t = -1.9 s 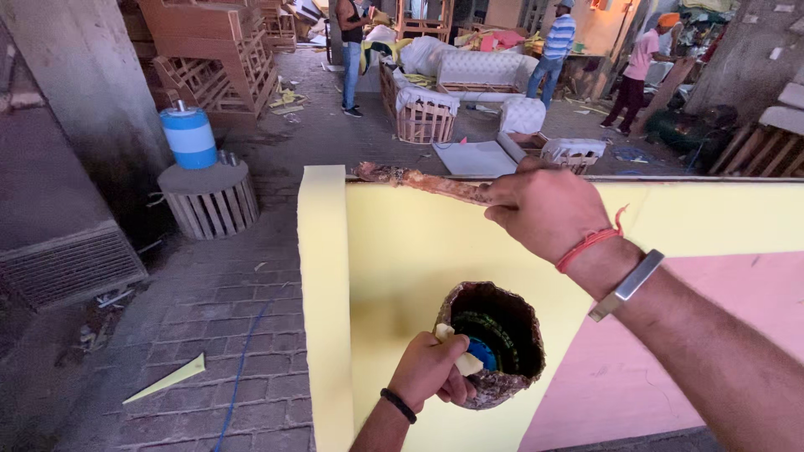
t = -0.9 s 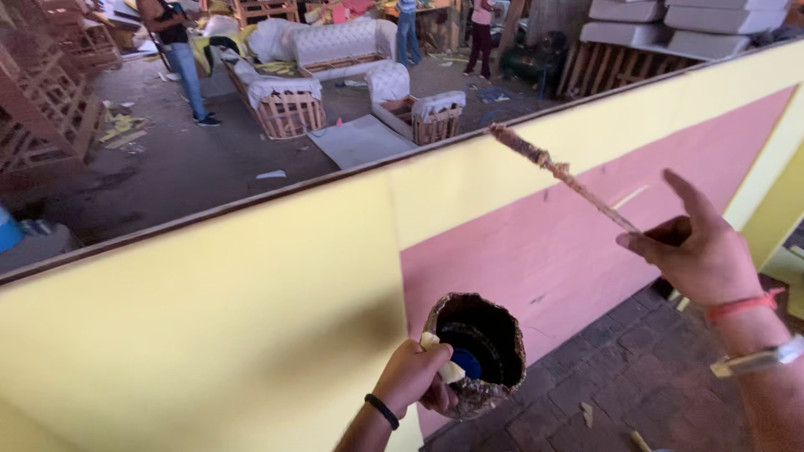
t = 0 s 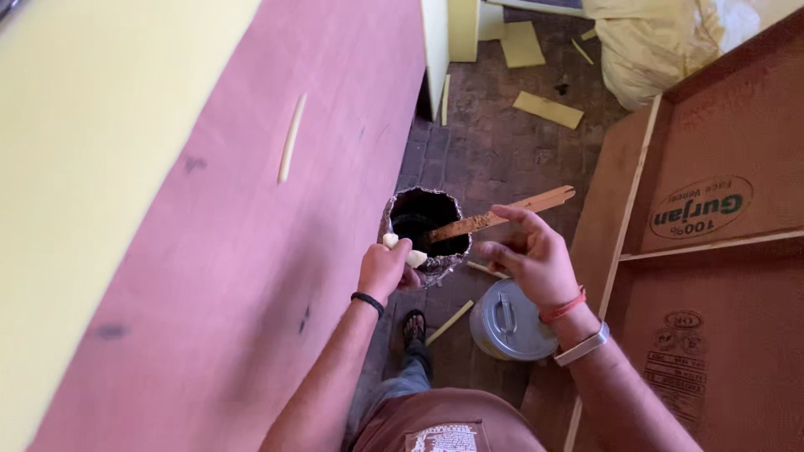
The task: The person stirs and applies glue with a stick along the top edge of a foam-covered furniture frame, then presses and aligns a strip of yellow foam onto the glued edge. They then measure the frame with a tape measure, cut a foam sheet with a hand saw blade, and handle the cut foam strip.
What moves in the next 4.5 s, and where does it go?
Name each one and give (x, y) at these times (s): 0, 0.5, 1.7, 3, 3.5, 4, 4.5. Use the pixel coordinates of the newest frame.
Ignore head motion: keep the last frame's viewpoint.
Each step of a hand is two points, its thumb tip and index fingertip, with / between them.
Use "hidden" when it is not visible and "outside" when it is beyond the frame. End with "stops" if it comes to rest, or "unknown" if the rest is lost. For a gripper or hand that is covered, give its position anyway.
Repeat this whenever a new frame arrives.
glue-crusted tin can: (425, 234) (465, 123) outside outside outside outside outside
wooden glue stick: (500, 215) (531, 110) outside outside outside outside outside
left hand: (407, 241)/(415, 263) (448, 124)/(452, 150) outside outside outside outside outside
right hand: (486, 244)/(493, 210) (567, 128)/(558, 139) outside outside outside outside outside

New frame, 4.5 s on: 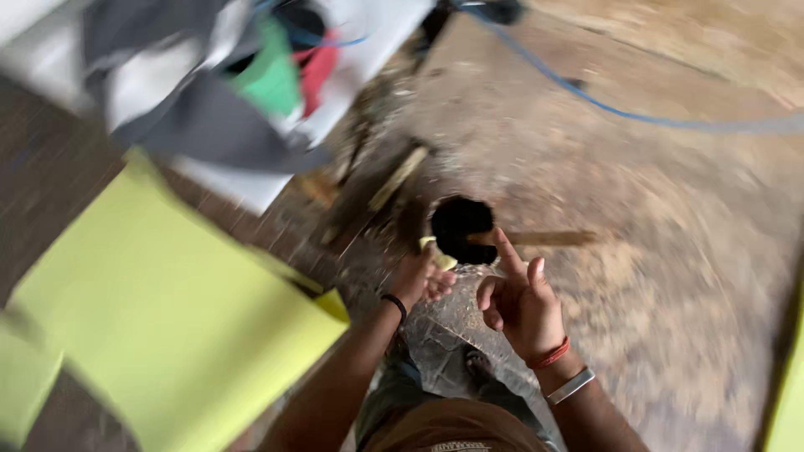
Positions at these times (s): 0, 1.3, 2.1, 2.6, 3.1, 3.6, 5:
left hand: (436, 246)/(447, 271) outside outside outside outside outside outside
right hand: (545, 254)/(492, 231) outside outside outside outside outside outside

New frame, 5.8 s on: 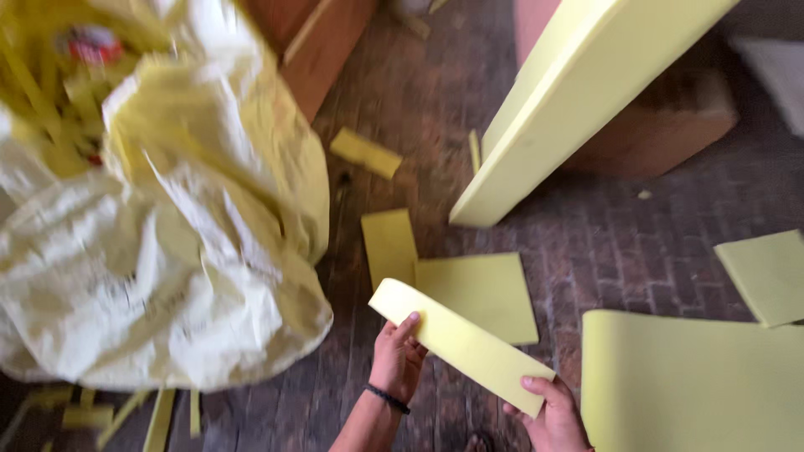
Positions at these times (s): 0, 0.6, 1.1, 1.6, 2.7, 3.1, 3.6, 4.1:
long yellow foam strip: (421, 314) (434, 156) outside outside outside outside outside outside
left hand: (412, 314)/(415, 311) (429, 122)/(433, 127) outside outside outside outside outside outside
right hand: (530, 381)/(519, 363) (594, 237)/(587, 223) outside outside outside outside outside outside

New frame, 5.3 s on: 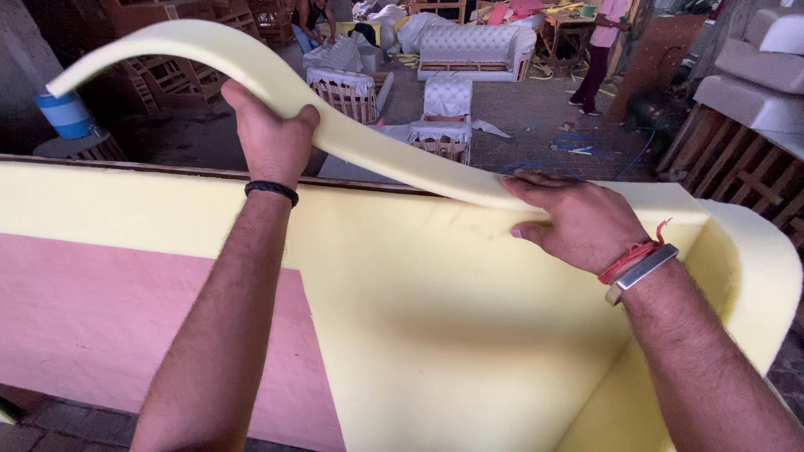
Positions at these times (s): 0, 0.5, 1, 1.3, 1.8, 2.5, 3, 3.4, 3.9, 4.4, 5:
long yellow foam strip: (358, 142) (354, 162) (372, 169) (389, 165) (356, 176) (408, 192) (410, 196) (401, 191) (376, 187) (363, 185) (345, 181)
left hand: (316, 88)/(250, 53) (332, 123)/(273, 77) (357, 133)/(303, 99) (332, 102)/(276, 88) (279, 112)/(207, 80) (307, 149)/(318, 128) (284, 133)/(292, 140) (281, 161)/(284, 157) (278, 162)/(280, 157) (230, 150)/(224, 139) (206, 152)/(203, 145)
right hand: (512, 235)/(506, 180) (465, 237)/(463, 171) (438, 235)/(441, 168) (424, 231)/(429, 161) (383, 236)/(377, 163) (406, 238)/(406, 180) (411, 244)/(408, 180) (394, 233)/(388, 178) (350, 227)/(339, 172) (295, 229)/(293, 169) (268, 224)/(269, 163)

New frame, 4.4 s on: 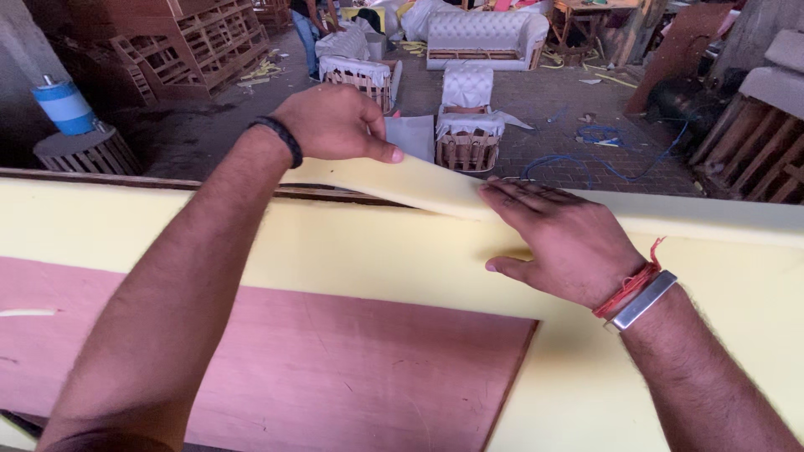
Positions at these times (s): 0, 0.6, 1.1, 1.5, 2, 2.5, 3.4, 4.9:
long yellow foam strip: (616, 212) (579, 205) (517, 194) (464, 195) (442, 197) (474, 202) (563, 201) (607, 218)
left hand: (410, 165)/(383, 149) (361, 166)/(340, 154) (329, 158)/(324, 158) (320, 173)/(328, 169) (330, 175)/(336, 181) (337, 186)/(343, 156) (385, 243)/(385, 177) (427, 258)/(406, 191)
right hand: (493, 263)/(490, 188) (455, 257)/(449, 180) (381, 245)/(369, 173) (339, 233)/(337, 180) (328, 240)/(327, 184) (358, 253)/(373, 212) (422, 242)/(430, 182) (482, 265)/(497, 187)

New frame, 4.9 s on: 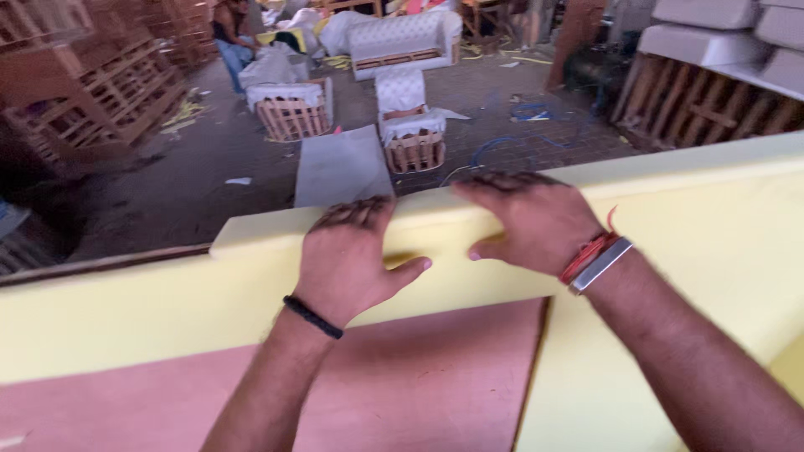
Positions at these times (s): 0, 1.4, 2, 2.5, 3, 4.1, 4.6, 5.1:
long yellow foam strip: (584, 182) (635, 176) stops
left hand: (422, 261)/(384, 200) (781, 220)/(754, 135) (754, 218)/(758, 136) (784, 223)/(754, 139) outside/(803, 133) outside outside outside
right hand: (477, 255)/(471, 176) (760, 208)/(784, 122) (777, 206)/outside outside outside outside outside outside

